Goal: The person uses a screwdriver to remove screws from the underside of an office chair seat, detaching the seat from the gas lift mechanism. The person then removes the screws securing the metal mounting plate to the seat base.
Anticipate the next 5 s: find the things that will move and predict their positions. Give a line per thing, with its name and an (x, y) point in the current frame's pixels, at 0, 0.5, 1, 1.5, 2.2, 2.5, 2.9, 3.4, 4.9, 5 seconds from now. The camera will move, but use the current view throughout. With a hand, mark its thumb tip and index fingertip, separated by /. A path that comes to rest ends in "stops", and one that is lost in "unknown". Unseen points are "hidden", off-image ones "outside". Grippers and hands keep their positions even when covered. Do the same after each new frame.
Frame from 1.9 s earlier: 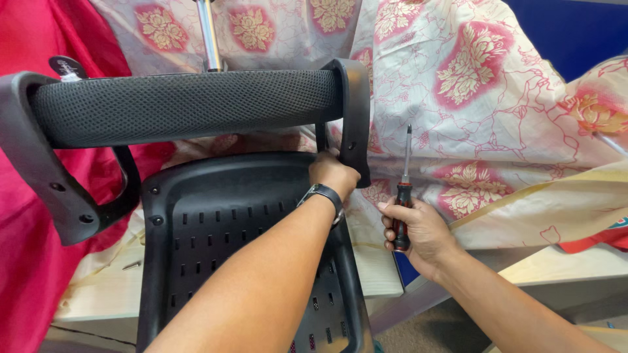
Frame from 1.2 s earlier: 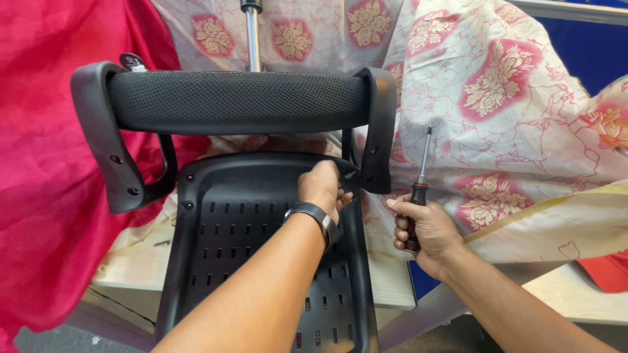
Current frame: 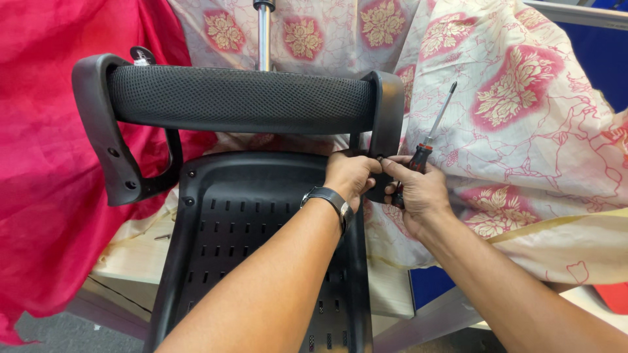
red and black screwdriver: (424, 149) (424, 150) (422, 157) (430, 153) (425, 175) (334, 209) (293, 227) (275, 240) (319, 233) (324, 230)
small bunch of metal screws: hidden hidden hidden hidden (350, 214) (323, 241) hidden hidden (332, 239) (343, 242)
left hand: (379, 165)/(376, 159) (377, 172)/(382, 161) (378, 164)/(372, 153) (388, 173)/(378, 157) (349, 179)/(362, 194) (317, 211)/(328, 220) (205, 236)/(209, 249) (178, 242)/(178, 229) (317, 214)/(336, 223) (327, 210)/(347, 220)
right hand: (386, 161)/(389, 160) (384, 156)/(392, 163) (386, 155)/(388, 161) (391, 154)/(393, 159) (381, 194)/(384, 195) (324, 229)/(330, 237) (281, 245)/(290, 253) (262, 255)/(272, 263) (348, 229)/(336, 232) (351, 228)/(338, 228)

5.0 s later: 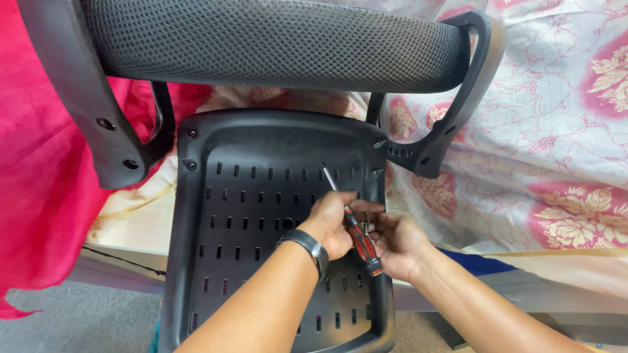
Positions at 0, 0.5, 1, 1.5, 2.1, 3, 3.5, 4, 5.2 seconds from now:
red and black screwdriver: (349, 217) (352, 202) (281, 233) (281, 228) (308, 228) (316, 225) (322, 229) (322, 229) (322, 253)
small bunch of metal screws: (367, 228) (398, 222) (424, 226) (416, 220) stops
left hand: (355, 193)/(379, 207) (353, 178)/(364, 195) (270, 202)/(287, 221) (274, 204)/(291, 219) (172, 211)/(170, 178) (117, 224)/(116, 217) (90, 209)/(90, 203) (132, 218)/(136, 208) (345, 222)/(342, 224)
right hand: (379, 214)/(364, 213) (402, 209)/(397, 206) (431, 209)/(433, 209) (362, 225)/(357, 222) (313, 252)/(320, 258) (315, 249)/(318, 256) (320, 250)/(322, 257) (320, 252)/(323, 258) (391, 217)/(383, 220)

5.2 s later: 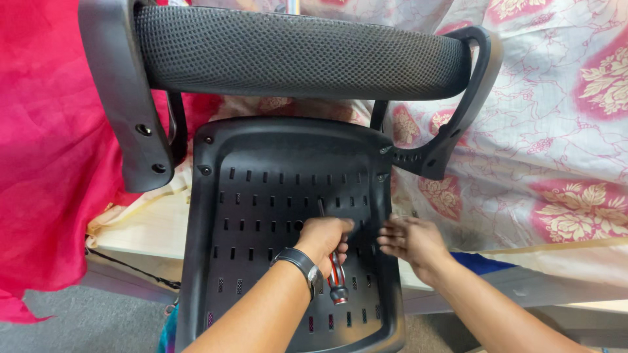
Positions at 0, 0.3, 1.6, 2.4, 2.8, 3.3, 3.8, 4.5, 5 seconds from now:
red and black screwdriver: (332, 255) (321, 253) (397, 228) (414, 234) (428, 257) (425, 260) (441, 301) outside (178, 331)
black slotted chair backrest: (294, 229) (294, 229) (298, 232) (300, 241) (306, 264) (308, 280) (302, 311) outside outside
left hand: (353, 225)/(351, 226) (338, 225)/(334, 231) (219, 247)/(184, 244) (211, 249)/(179, 266) (209, 274)/(177, 286) (210, 300)/(185, 309) (188, 334)/(155, 326) outside outside
right hand: (396, 220)/(388, 224) (428, 217)/(421, 213) (386, 237)/(391, 241) (400, 239)/(398, 249) (413, 257)/(403, 266) (404, 256)/(407, 265) (413, 294)/(411, 309) outside (151, 352)/(192, 351)

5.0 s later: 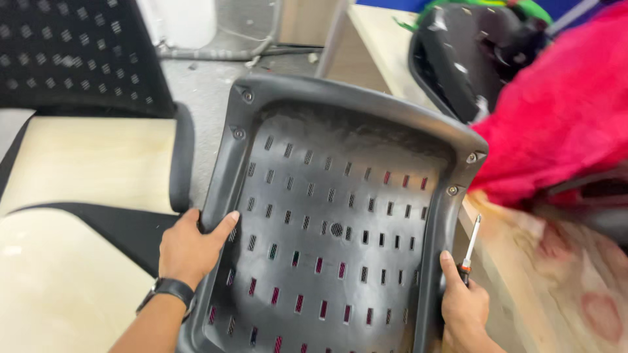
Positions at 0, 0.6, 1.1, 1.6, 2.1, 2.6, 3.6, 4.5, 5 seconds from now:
red and black screwdriver: (465, 268) (337, 95) (209, 96) (181, 129) (182, 137) (200, 147) (367, 141) (460, 257) (545, 317)
black slotted chair backrest: (336, 229) (259, 175) (186, 205) (160, 230) (150, 230) (150, 237) (237, 220) (214, 176) hidden
left hand: (236, 215)/(198, 220) (196, 260)/(187, 300) (178, 307)/(183, 343) (152, 334)/outside (133, 330)/outside (150, 351)/outside (306, 258)/(301, 274) (377, 189)/(363, 195) (462, 209)/(442, 205)
right hand: (445, 257)/(444, 283) (320, 103)/(343, 119) (216, 115)/(228, 118) (186, 141)/(201, 142) (188, 149)/(204, 145) (209, 160)/(220, 156) (375, 152)/(381, 151) (448, 261)/(452, 274) (534, 313)/(520, 308)

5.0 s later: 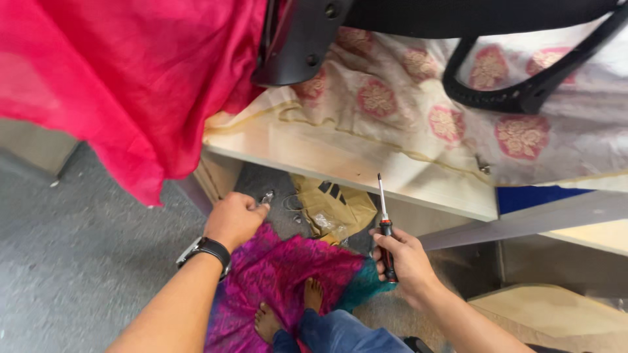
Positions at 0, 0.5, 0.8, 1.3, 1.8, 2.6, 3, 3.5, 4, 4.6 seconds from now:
red and black screwdriver: (386, 227) (482, 170) (462, 165) (454, 168) (449, 171) (524, 63) outside (534, 5) (550, 36) (530, 81)
office chair seat with armrests and gas lift: (451, 18) (451, 18) (451, 18) (451, 18) (451, 18) (451, 18) (456, 12) (451, 14) (436, 42) (427, 66)
left hand: (270, 207)/(256, 219) (310, 80)/(283, 84) (293, 68)/(278, 25) (293, 67)/(281, 32) (289, 77)/(275, 49) outside outside outside outside outside
right hand: (379, 235)/(371, 235) (460, 167)/(459, 181) (447, 167)/(450, 180) (439, 167)/(442, 188) (434, 169)/(437, 187) (615, 25)/(596, 42) (551, 13)/(535, 28) (552, 22)/(537, 26) (540, 51)/(529, 62) (541, 98)/(526, 106)

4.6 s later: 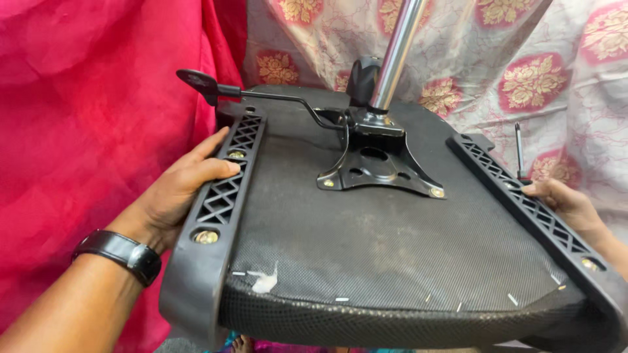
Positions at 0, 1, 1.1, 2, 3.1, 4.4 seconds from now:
red and black screwdriver: (521, 172) (553, 144) (555, 144) (521, 153) (492, 166) (382, 192)
office chair seat with armrests and gas lift: (383, 206) (386, 190) (389, 187) (379, 185) (364, 193) (365, 206)
left hand: (235, 166)/(252, 133) (250, 112)/(224, 139) (253, 108)/(229, 135) (259, 117)/(246, 146) (226, 166)/(255, 190) (181, 269)/(197, 223)
right hand: (539, 194)/(522, 202) (517, 159)/(507, 171) (514, 158)/(507, 170) (503, 166)/(492, 177) (494, 185)/(491, 172) (426, 205)/(430, 193)

